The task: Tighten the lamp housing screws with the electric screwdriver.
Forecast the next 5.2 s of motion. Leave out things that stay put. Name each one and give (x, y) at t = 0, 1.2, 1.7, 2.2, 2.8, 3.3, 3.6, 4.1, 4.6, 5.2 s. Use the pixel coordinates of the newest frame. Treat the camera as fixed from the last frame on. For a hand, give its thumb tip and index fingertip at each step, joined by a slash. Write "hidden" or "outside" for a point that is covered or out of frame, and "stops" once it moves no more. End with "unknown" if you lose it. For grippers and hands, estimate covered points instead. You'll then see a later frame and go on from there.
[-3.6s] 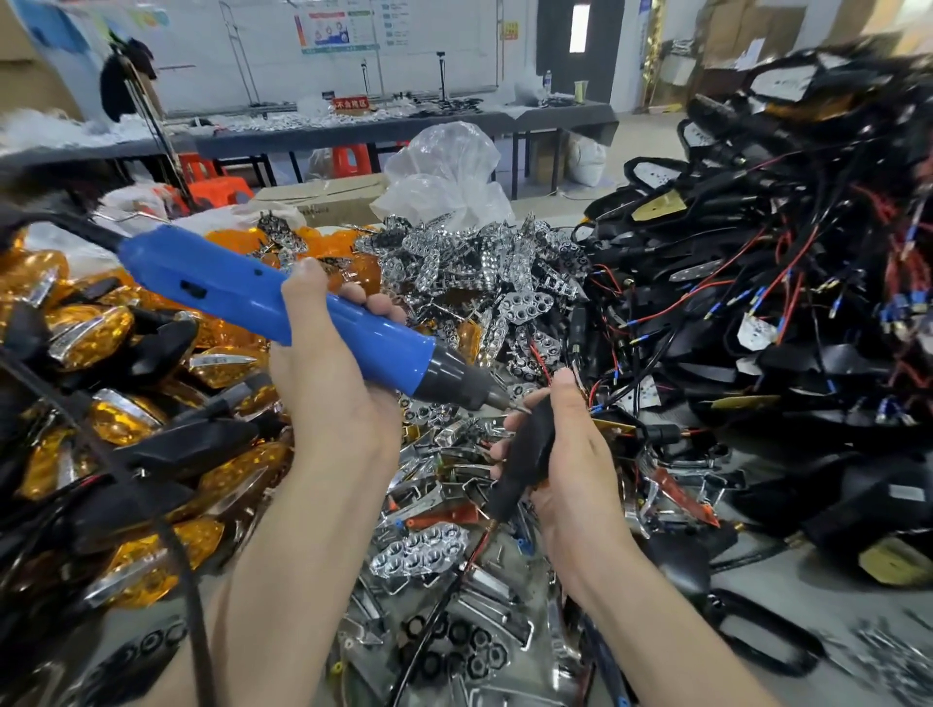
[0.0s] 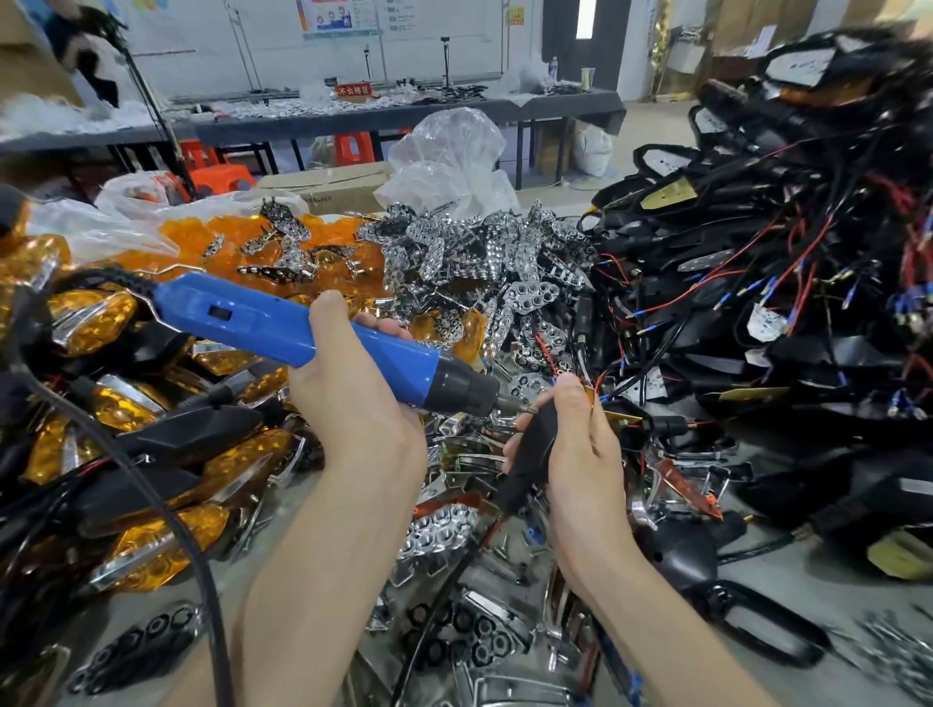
blue electric screwdriver: (332, 341) (361, 326) (378, 346) (395, 366) (333, 366) (332, 368) (331, 363) (311, 336) (384, 457) (288, 506)
assembled black turn signal with amber lens: (535, 445) (563, 420) (556, 413) (566, 416) (538, 434) (509, 475) (506, 489) (518, 491) (588, 367) (163, 78)
left hand: (331, 295)/(337, 305) (347, 275)/(359, 299) unknown
right hand: (564, 376)/(529, 404) (531, 384)/(533, 398) (507, 407)/(524, 404) (512, 411)/(529, 407) (464, 426)/(500, 418) (455, 452)/(474, 445) (450, 462)/(472, 447) (453, 462)/(484, 453) (584, 321)/(547, 349) outside/(146, 30)

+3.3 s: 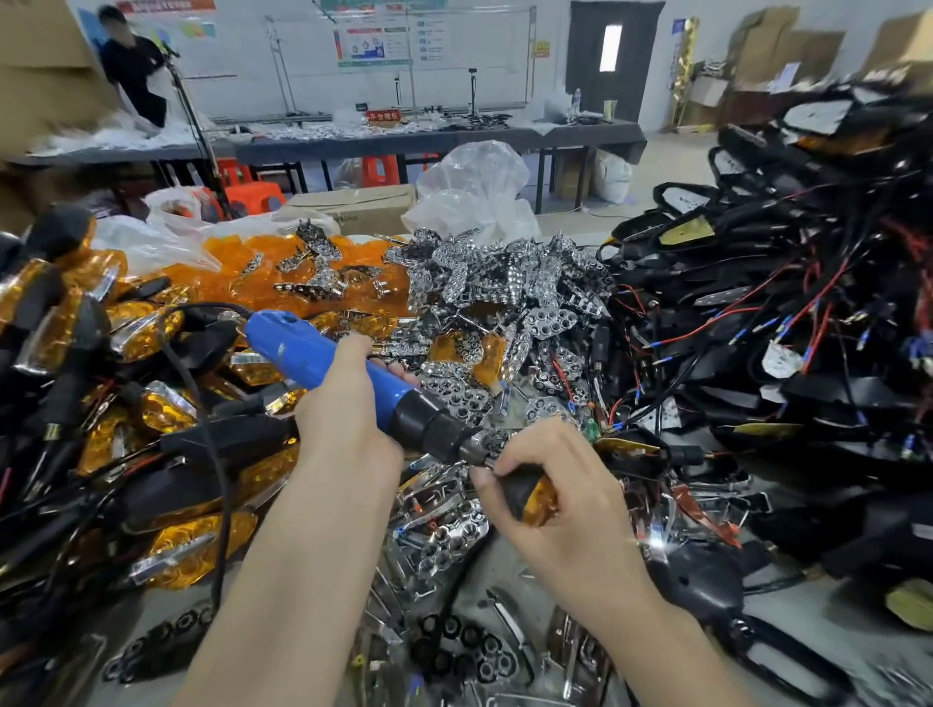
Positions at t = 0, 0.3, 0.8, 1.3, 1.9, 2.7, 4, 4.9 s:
blue electric screwdriver: (364, 385) (364, 380) (346, 354) (407, 472) (342, 503) stops
assembled black turn signal with amber lens: (528, 496) (525, 508) (537, 511) (608, 397) (257, 139) outside hidden hidden
amber transparent lens cover: hidden hidden hidden hidden hidden hidden (390, 376) (594, 421)
left hand: (380, 341)/(371, 354) (385, 337)/(370, 349) (384, 319)/(364, 326) (444, 445)/(406, 436) (173, 179)/(209, 191) outside (390, 389)/(380, 405) (508, 341)/(532, 324)
right hand: (477, 471)/(496, 465) (472, 480)/(494, 467) (477, 480)/(506, 473) (607, 356)/(569, 378) (335, 44)/(241, 97) (273, 222)/(268, 216) (541, 398)/(527, 375) (602, 375)/(580, 369)

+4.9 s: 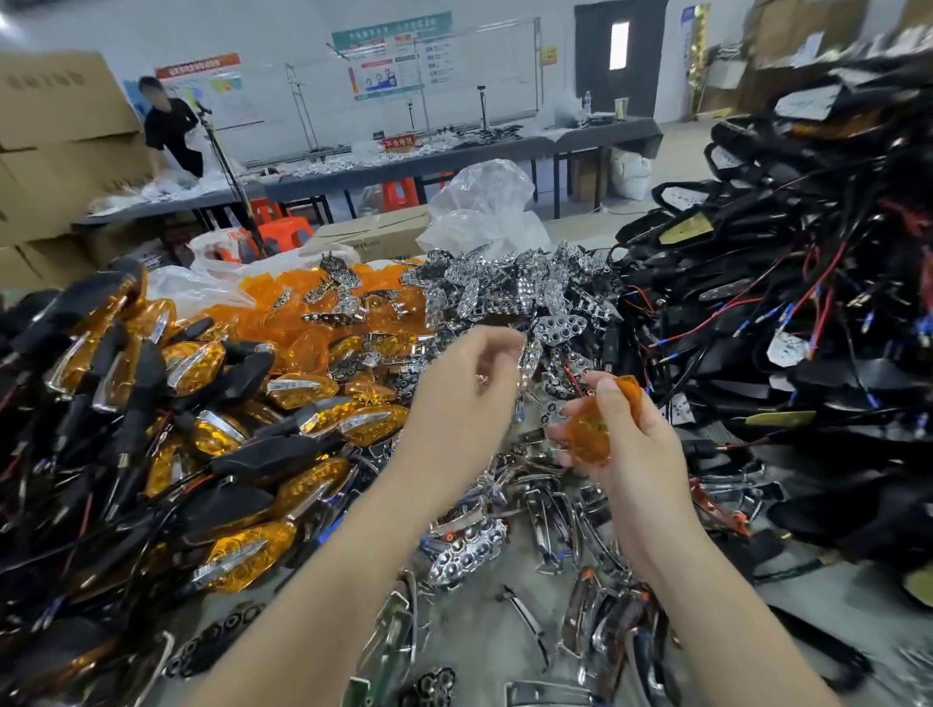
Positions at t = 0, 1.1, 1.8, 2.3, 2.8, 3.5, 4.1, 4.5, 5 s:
amber transparent lens cover: (599, 423) (631, 399) (614, 405) (614, 403) (606, 406) (615, 433) (593, 427) (606, 426) (603, 426)
chrome trim strip: hidden hidden hidden hidden hidden (528, 393) (570, 409) (579, 415) (584, 412)
left hand: (509, 354)/(530, 337) (489, 315)/(498, 317) (550, 597)/(565, 579) (664, 688)/(648, 682) (652, 672)/(636, 663) (517, 405)/(549, 403) (565, 414)/(573, 383) (579, 420)/(579, 386) (580, 427)/(583, 390)
right hand: (603, 378)/(583, 375) (621, 394)/(624, 349) (609, 400)/(606, 357) (608, 399)/(606, 356) (600, 403)/(593, 358) (619, 378)/(594, 396) (626, 393)/(571, 380) (634, 390)/(584, 382) (626, 389)/(581, 388)

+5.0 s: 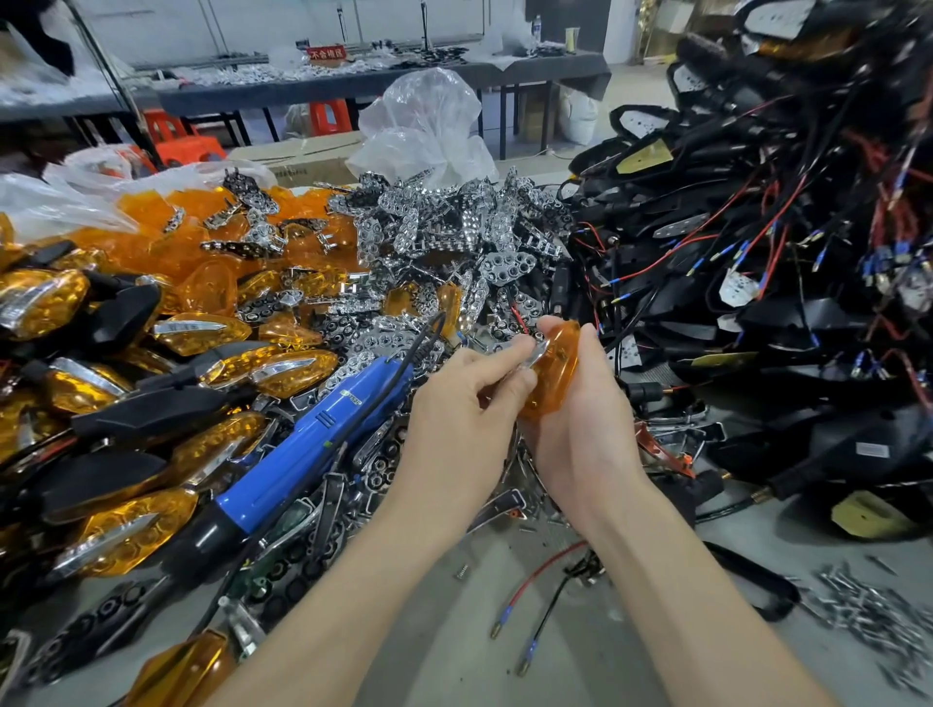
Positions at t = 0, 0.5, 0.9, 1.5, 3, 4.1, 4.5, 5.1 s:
amber transparent lens cover: (553, 369) (556, 371) (553, 376) (554, 373) (522, 353) (516, 361) (463, 416) (468, 613)
left hand: (529, 370)/(533, 329) (536, 373)/(535, 334) (530, 381)/(535, 332) (525, 375)/(539, 339) (482, 343)/(488, 317) (474, 347)/(483, 333) (420, 399)/(395, 438) (444, 521)/(397, 536)
right hand: (578, 328)/(531, 328) (583, 330)/(536, 325) (583, 332)/(536, 332) (584, 328)/(535, 332) (507, 351)/(523, 348) (498, 359)/(480, 341) (436, 403)/(436, 348) (642, 360)/(624, 329)

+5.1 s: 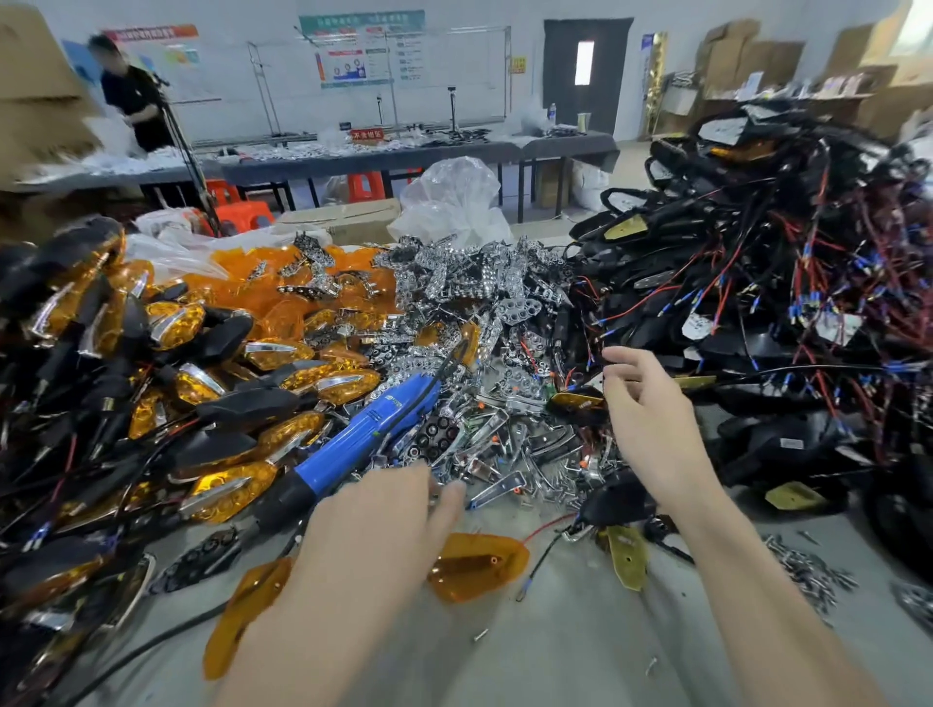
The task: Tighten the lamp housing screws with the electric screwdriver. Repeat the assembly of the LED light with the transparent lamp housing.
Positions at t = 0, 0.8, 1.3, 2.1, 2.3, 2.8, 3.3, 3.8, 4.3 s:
black lamp housing with white LED board: (580, 408) (583, 405) (523, 346) (485, 345) (484, 337) stops
left hand: (465, 476)/(429, 495) (568, 399)/(581, 396) (496, 327)/(530, 325) (467, 320)/(468, 345) (472, 315)/(477, 335) (469, 330)/(477, 309) (468, 338)/(478, 317) (462, 332)/(477, 316) (460, 331)/(478, 316)
right hand: (615, 373)/(602, 350) (606, 409)/(591, 380) (571, 382)/(565, 358) (538, 378)/(531, 364) (539, 380)/(534, 366) (546, 379)/(539, 363) (542, 375)/(537, 359) stops

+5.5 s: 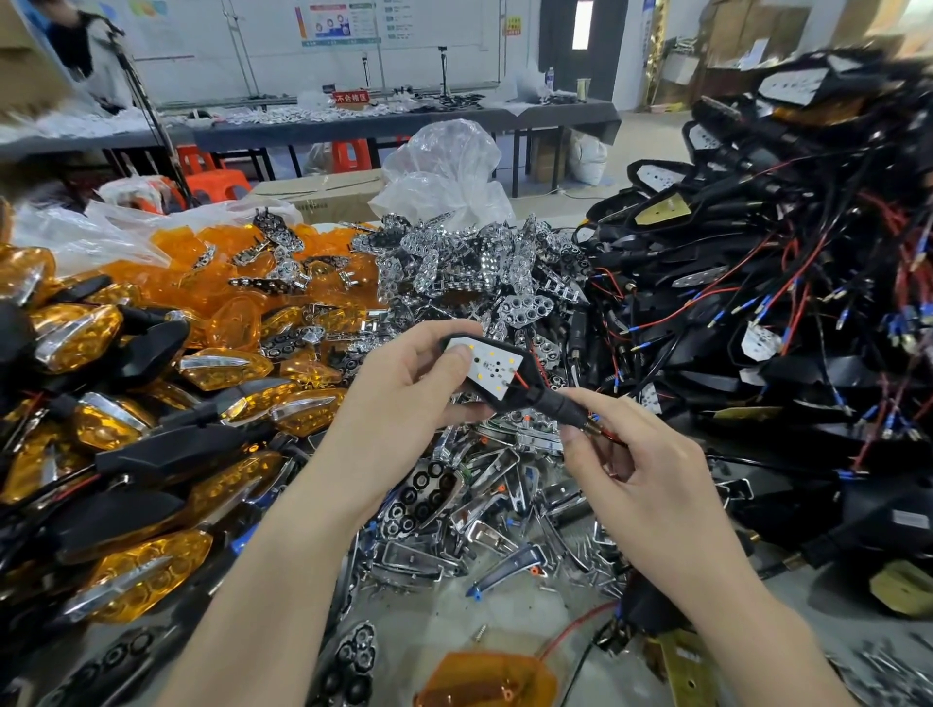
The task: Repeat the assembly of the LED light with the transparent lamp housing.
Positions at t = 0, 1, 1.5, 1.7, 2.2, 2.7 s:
black lamp housing with white LED board: (491, 369) (487, 231) (531, 324) (545, 354) (573, 414) (578, 420)
left hand: (462, 352)/(486, 336) (450, 221)/(479, 192) unknown
right hand: (569, 433)/(555, 398) (577, 319)/(558, 280) unknown

